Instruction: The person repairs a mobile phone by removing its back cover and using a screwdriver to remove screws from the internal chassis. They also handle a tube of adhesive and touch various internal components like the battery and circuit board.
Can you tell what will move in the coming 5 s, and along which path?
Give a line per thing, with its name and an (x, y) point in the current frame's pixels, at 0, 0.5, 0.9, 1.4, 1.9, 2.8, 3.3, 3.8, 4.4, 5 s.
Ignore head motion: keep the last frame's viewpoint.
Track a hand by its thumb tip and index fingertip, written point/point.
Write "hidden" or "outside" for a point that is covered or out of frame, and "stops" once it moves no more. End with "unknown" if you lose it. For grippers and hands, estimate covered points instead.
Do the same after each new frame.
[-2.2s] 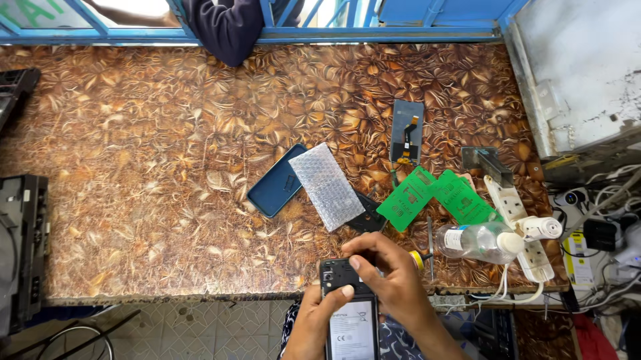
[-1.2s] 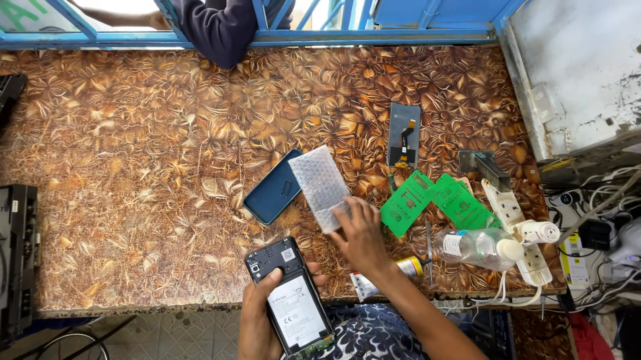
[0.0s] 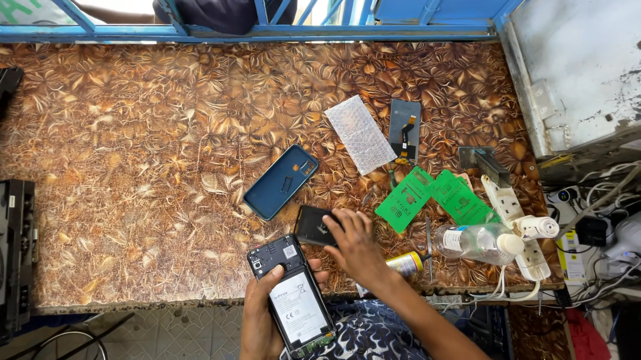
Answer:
opened phone with exposed battery: (292, 297) (288, 303) (280, 298) (277, 295) (278, 297) (277, 301) (272, 301) stops
black phone back cover: (329, 228) (323, 242) stops
green-handled screwdriver: (393, 178) (393, 178) (399, 183) (389, 196) (321, 240) (315, 234) (318, 228) (322, 228) (317, 233) (311, 229)
green printed card: (405, 199) (422, 186) (430, 184) (423, 203) stops
left hand: (283, 268)/(302, 256) (277, 274)/(302, 264) (267, 272)/(293, 259) (266, 268)/(292, 259) (266, 271)/(294, 261) (263, 275)/(291, 263) (260, 276)/(282, 263) (258, 275)/(286, 266) (258, 277)/(282, 264) (258, 277)/(280, 264)
right hand: (325, 249)/(325, 218) (374, 204)/(381, 184) (396, 192)/(402, 181) (386, 202)/(385, 194) (331, 242)/(315, 231) (329, 231)/(323, 236) (332, 229)/(328, 232) (333, 236)/(330, 231) (326, 239)/(324, 235) (320, 235)/(313, 227)

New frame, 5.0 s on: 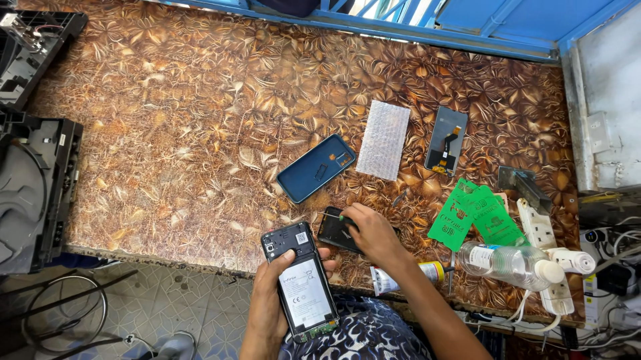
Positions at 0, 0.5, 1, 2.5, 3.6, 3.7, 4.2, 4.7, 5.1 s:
opened phone with exposed battery: (301, 282) (300, 283) (302, 289) (335, 305) stops
green-handled screwdriver: (344, 218) (372, 224) (370, 235) (407, 296) (404, 304) (404, 304) (402, 302) (418, 295) (410, 294)
left hand: (293, 254)/(314, 246) (293, 254)/(314, 248) (296, 263)/(315, 246) (331, 273)/(355, 266) (331, 271)/(347, 261) (330, 271)/(347, 261) (330, 270)/(349, 261) (328, 272)/(348, 261) (334, 271)/(354, 252)
right hand: (349, 227)/(343, 217) (380, 225)/(368, 225) (369, 241)/(366, 230) (423, 301)/(423, 298) (420, 311)/(419, 306) (419, 312)/(419, 305) (418, 312)/(418, 305) (435, 303)/(436, 298) (425, 302)/(427, 299)

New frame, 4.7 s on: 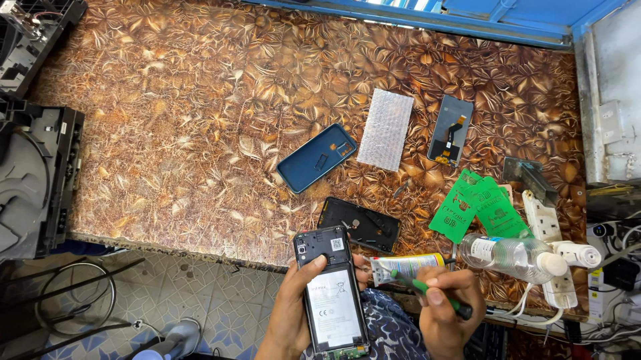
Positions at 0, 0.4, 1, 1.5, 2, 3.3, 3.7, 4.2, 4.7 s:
green-handled screwdriver: (416, 285) (408, 284) (403, 286) (407, 289) (406, 288) (406, 291) (404, 291) (419, 294) (403, 303)
left hand: (325, 260)/(346, 251) (331, 260)/(353, 242) (332, 263)/(357, 246) (332, 262)/(357, 246) (334, 262)/(359, 247) (337, 262)/(359, 246) (339, 264)/(357, 245) stops
right hand: (433, 292)/(435, 288) (423, 292)/(425, 288) (416, 293)/(416, 288) (419, 296)/(420, 293) (416, 297)/(419, 294) (416, 299)/(419, 299) (411, 298)/(416, 300) (422, 308)/(440, 298) (404, 314)/(413, 308)

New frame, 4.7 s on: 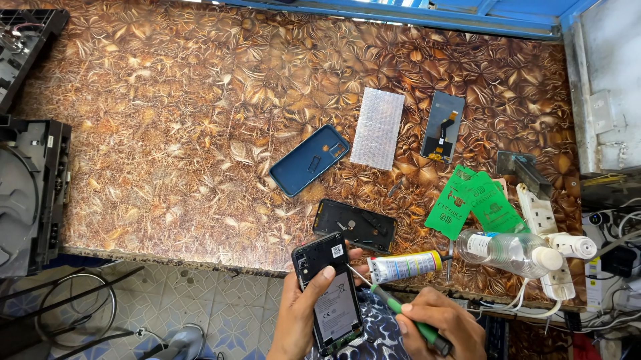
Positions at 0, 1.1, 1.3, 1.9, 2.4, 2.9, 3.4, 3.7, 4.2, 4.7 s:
opened phone with exposed battery: (330, 295) (332, 300) (331, 301) (333, 301) (328, 301) (316, 301) (320, 300) (323, 299) (339, 302) (341, 307)
green-handled screwdriver: (396, 305) (397, 288) (398, 289) (396, 291) (388, 291) (382, 229) (371, 223) (376, 226) (404, 275) (393, 281)
left hand: (334, 268)/(345, 247) (337, 271)/(355, 256) (335, 272)/(355, 258) (338, 272)/(354, 258) (334, 272)/(354, 260) (310, 268)/(329, 250) (309, 266)/(336, 253) (297, 263)/(340, 250) (311, 264)/(364, 260) (316, 271)/(353, 247)
right hand: (398, 315)/(406, 309) (399, 302)/(409, 289) (405, 310)/(409, 282) (405, 309)/(407, 287) (387, 302)/(397, 289) (390, 238)/(389, 231) (377, 230)/(376, 222) (385, 235)/(383, 225) (422, 288)/(421, 273) (414, 292)/(413, 280)

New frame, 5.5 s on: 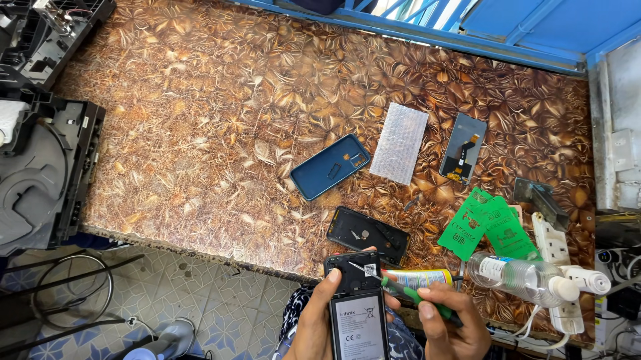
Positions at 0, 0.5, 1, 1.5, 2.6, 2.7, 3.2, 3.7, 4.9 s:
opened phone with exposed battery: (357, 312) (357, 310) (359, 311) (358, 312) (355, 309) (353, 309) (355, 310) (356, 312) (321, 292)
green-handled screwdriver: (408, 292) (407, 292) (408, 295) (408, 296) (410, 295) (408, 294) (405, 295) (403, 291) (395, 236)
left hand: (334, 271)/(374, 255) (334, 271)/(375, 254) (337, 273)/(375, 255) (336, 274)/(375, 255) (355, 278)/(374, 251) (350, 273)/(371, 250) (354, 277)/(374, 251) (352, 277)/(375, 253) (297, 254)/(320, 232)
right hand: (428, 304)/(428, 293) (429, 303)/(427, 292) (429, 308)/(427, 295) (429, 307)/(427, 296) (411, 307)/(432, 303) (412, 305)/(426, 296) (410, 315)/(421, 306) (400, 300)/(424, 298) (400, 245)/(401, 240)

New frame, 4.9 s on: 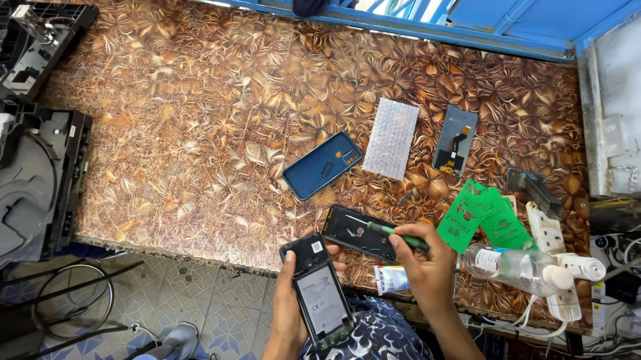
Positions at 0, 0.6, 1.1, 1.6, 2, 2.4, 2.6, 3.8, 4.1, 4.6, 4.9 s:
opened phone with exposed battery: (317, 291) (315, 291) (335, 298) (343, 305) stops
green-handled screwdriver: (389, 231) (367, 240) (384, 270) (375, 267) (375, 267) (375, 267) (376, 268) (387, 284) (389, 284) (385, 285) (384, 289)
left hand: (290, 254)/(313, 231) (288, 253)/(312, 232) (299, 253)/(344, 233) (309, 259)/(356, 240) (311, 259)/(356, 240) (310, 258)/(356, 240) (311, 259)/(356, 241) (321, 258)/(362, 240) (325, 262)/(367, 244) stops
right hand: (393, 241)/(395, 235) (366, 247)/(369, 242) (404, 276)/(402, 273) (389, 270)/(389, 268) (390, 271)/(390, 269) (391, 270)/(390, 269) (391, 271)/(392, 271) (390, 300)/(398, 277) (389, 299)/(400, 279) (398, 299)/(400, 288) (401, 308)/(399, 287)

